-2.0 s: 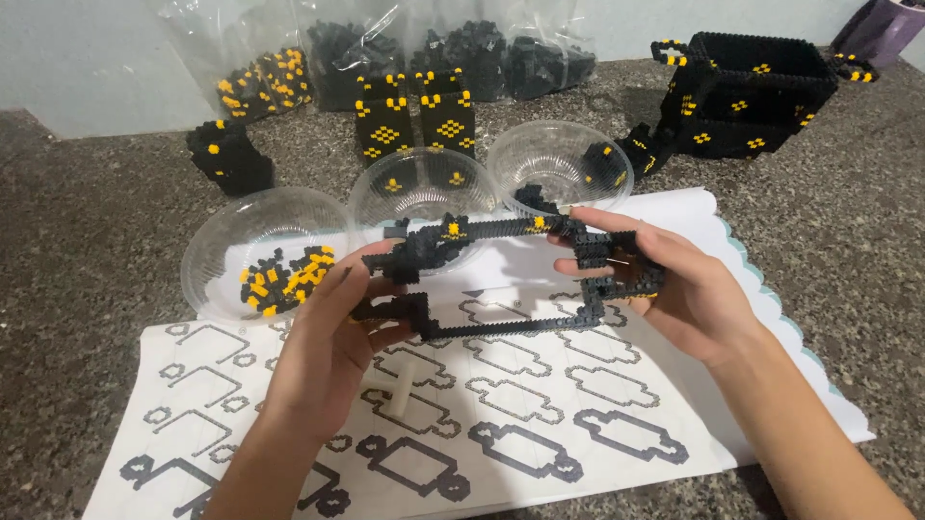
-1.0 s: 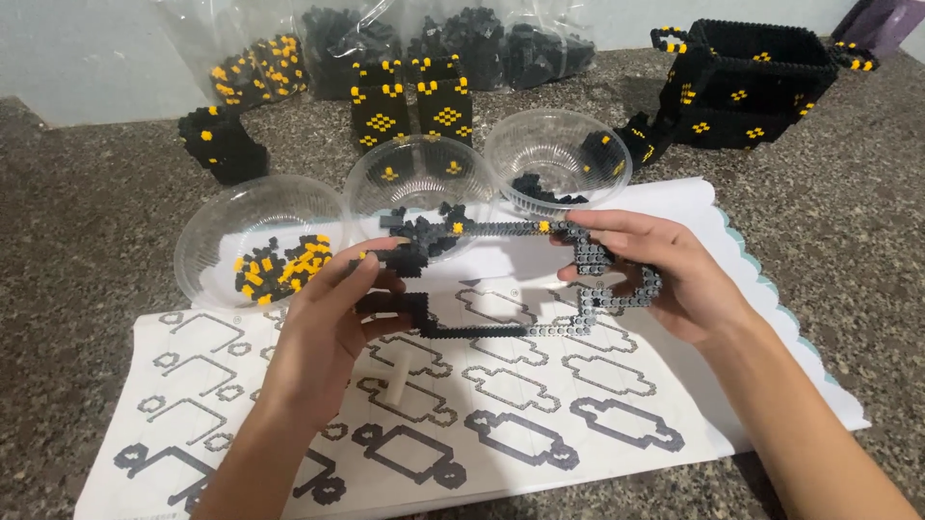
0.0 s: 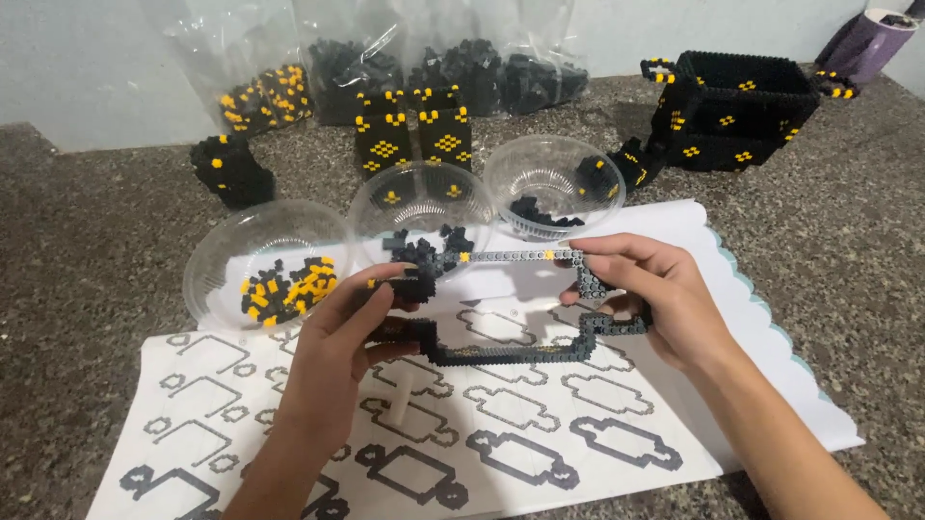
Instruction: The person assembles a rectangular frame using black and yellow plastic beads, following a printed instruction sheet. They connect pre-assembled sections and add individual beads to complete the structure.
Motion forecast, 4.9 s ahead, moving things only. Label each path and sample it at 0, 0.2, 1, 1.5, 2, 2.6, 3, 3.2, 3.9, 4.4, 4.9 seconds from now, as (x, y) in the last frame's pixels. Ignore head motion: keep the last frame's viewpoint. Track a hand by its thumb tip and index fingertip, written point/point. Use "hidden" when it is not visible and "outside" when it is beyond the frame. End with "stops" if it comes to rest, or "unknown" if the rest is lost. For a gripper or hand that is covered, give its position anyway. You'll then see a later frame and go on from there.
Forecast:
black and yellow bead frame: (509, 308) (508, 310) (537, 309) (502, 358) (495, 380) (503, 381) (494, 381) (493, 379) (487, 383) (489, 370) (493, 370)
left hand: (385, 292)/(405, 271) (392, 296)/(407, 274) (411, 428)/(420, 392) (358, 353)/(357, 342) (491, 209)/(478, 211) (554, 200)/(554, 209) (555, 181)/(566, 162) (526, 221)/(525, 185) (538, 185)/(543, 171) (464, 298)/(477, 282) (474, 306)/(480, 282)
right hand: (592, 263)/(574, 248) (588, 265)/(573, 254) (609, 256)/(588, 246) (557, 301)/(536, 292) (540, 327)/(528, 318) (542, 331)/(536, 318) (546, 331)/(535, 310) (545, 336)/(534, 312) (535, 371)/(517, 318) (546, 356)/(527, 280) (559, 349)/(539, 280)

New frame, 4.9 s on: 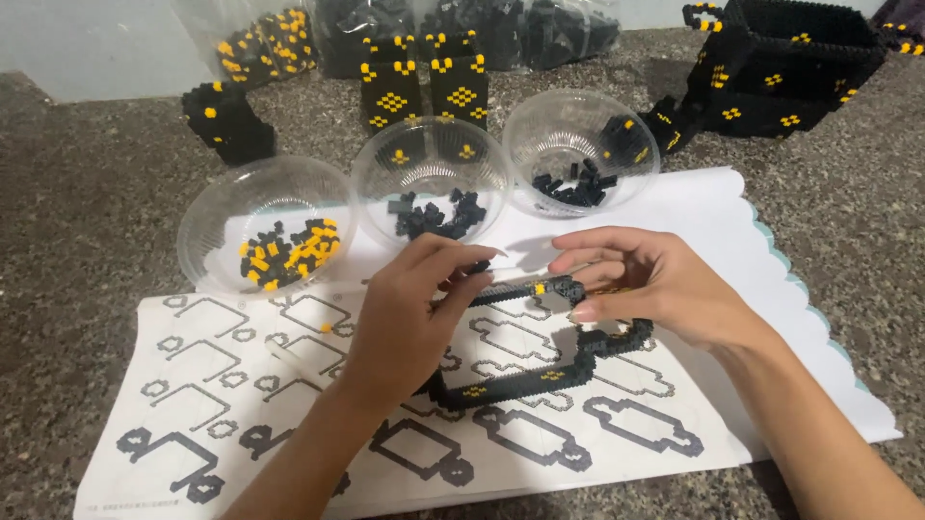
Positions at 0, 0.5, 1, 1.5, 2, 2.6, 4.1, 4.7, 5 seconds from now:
black and yellow bead frame: (506, 344) (502, 348) (490, 354) (485, 356) (486, 357) (484, 356) stops
small black bead: (478, 266) (508, 281) (542, 299) hidden hidden hidden hidden hidden hidden
left hand: (488, 275)/(496, 248) (484, 268)/(503, 244) (531, 310)/(534, 287) (537, 312)/(546, 294) (531, 314)/(543, 292) (526, 316)/(540, 296) (517, 302)/(539, 301) (512, 310)/(527, 310) (525, 323)/(541, 288)
right hand: (578, 324)/(558, 250) (575, 308)/(548, 255) (572, 311)/(544, 265) (568, 312)/(543, 269) (568, 315)/(543, 271) (566, 313)/(543, 269) (562, 311)/(535, 275) stops

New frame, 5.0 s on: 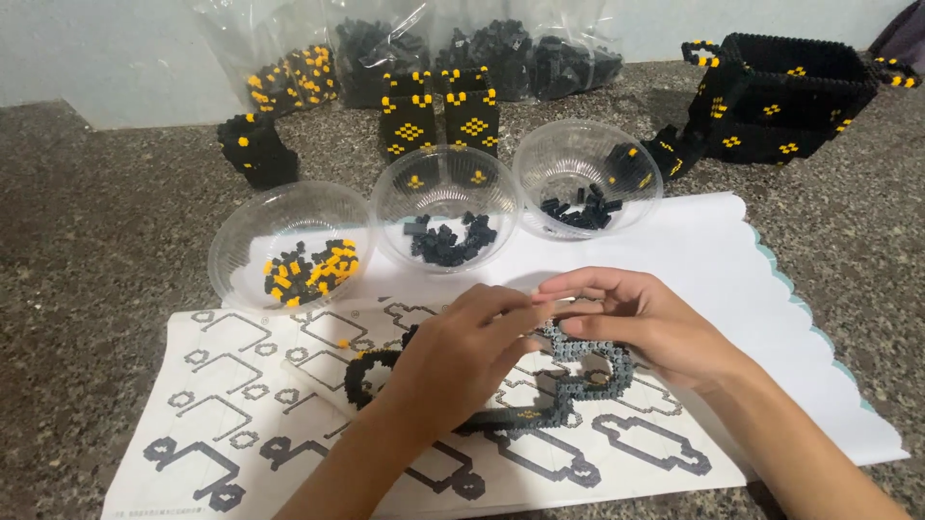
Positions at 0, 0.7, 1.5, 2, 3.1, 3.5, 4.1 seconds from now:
black and yellow bead frame: (488, 376) (518, 353) (498, 370) (500, 370) (497, 371) (502, 380) (509, 408)
small white plastic hammer: (324, 389) (343, 410) (516, 303) (522, 305) (512, 291) (471, 255) (437, 240)
left hand: (533, 339)/(549, 306) (308, 421)/(333, 377) (478, 324)/(492, 309) (483, 325)/(497, 313) (474, 315)/(488, 288) (436, 285)/(449, 264) (470, 338)/(464, 299)
right hand: (566, 329)/(540, 299) (582, 342)/(557, 293) (558, 361)/(534, 305) (556, 362)/(534, 306) (564, 370)/(537, 301) (577, 357)/(538, 305) (632, 366)/(568, 303)

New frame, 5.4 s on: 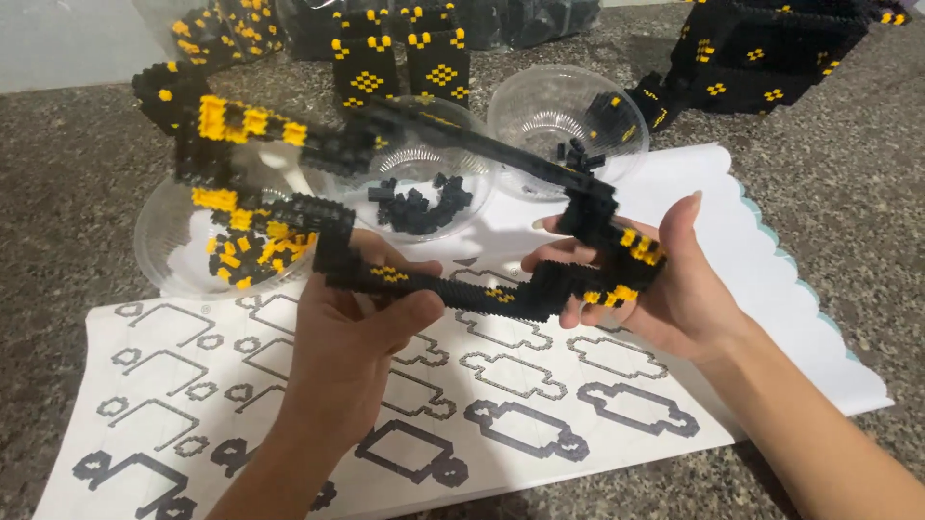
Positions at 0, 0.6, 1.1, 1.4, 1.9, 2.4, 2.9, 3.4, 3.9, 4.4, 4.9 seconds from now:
black and yellow bead frame: (434, 214) (433, 223) (446, 231) (452, 241) (440, 237) (462, 231) (471, 219) (439, 359) (446, 376) stops
small white plastic hammer: (286, 170) (291, 193) (274, 181) (283, 204) (251, 199) (295, 195) (159, 184) (313, 184) (459, 289) (466, 289) (456, 284)
left hand: (439, 305)/(391, 275) (432, 328)/(385, 285) (390, 326)/(364, 280) (408, 351)/(381, 305) (421, 347)/(373, 292) (438, 322)/(387, 288) (76, 194)/(253, 150) (306, 205)/(362, 245) (426, 302)/(440, 303) (436, 306)/(448, 309) (424, 303)/(437, 303)
right hand: (695, 202)/(548, 226) (742, 217)/(557, 233) (818, 281)/(568, 243) (834, 287)/(581, 244) (727, 252)/(576, 247) (658, 228)/(563, 240) (640, 241)/(561, 229) (551, 342)/(509, 327) (530, 392)/(492, 256) (535, 390)/(490, 261) (535, 392)/(491, 267)

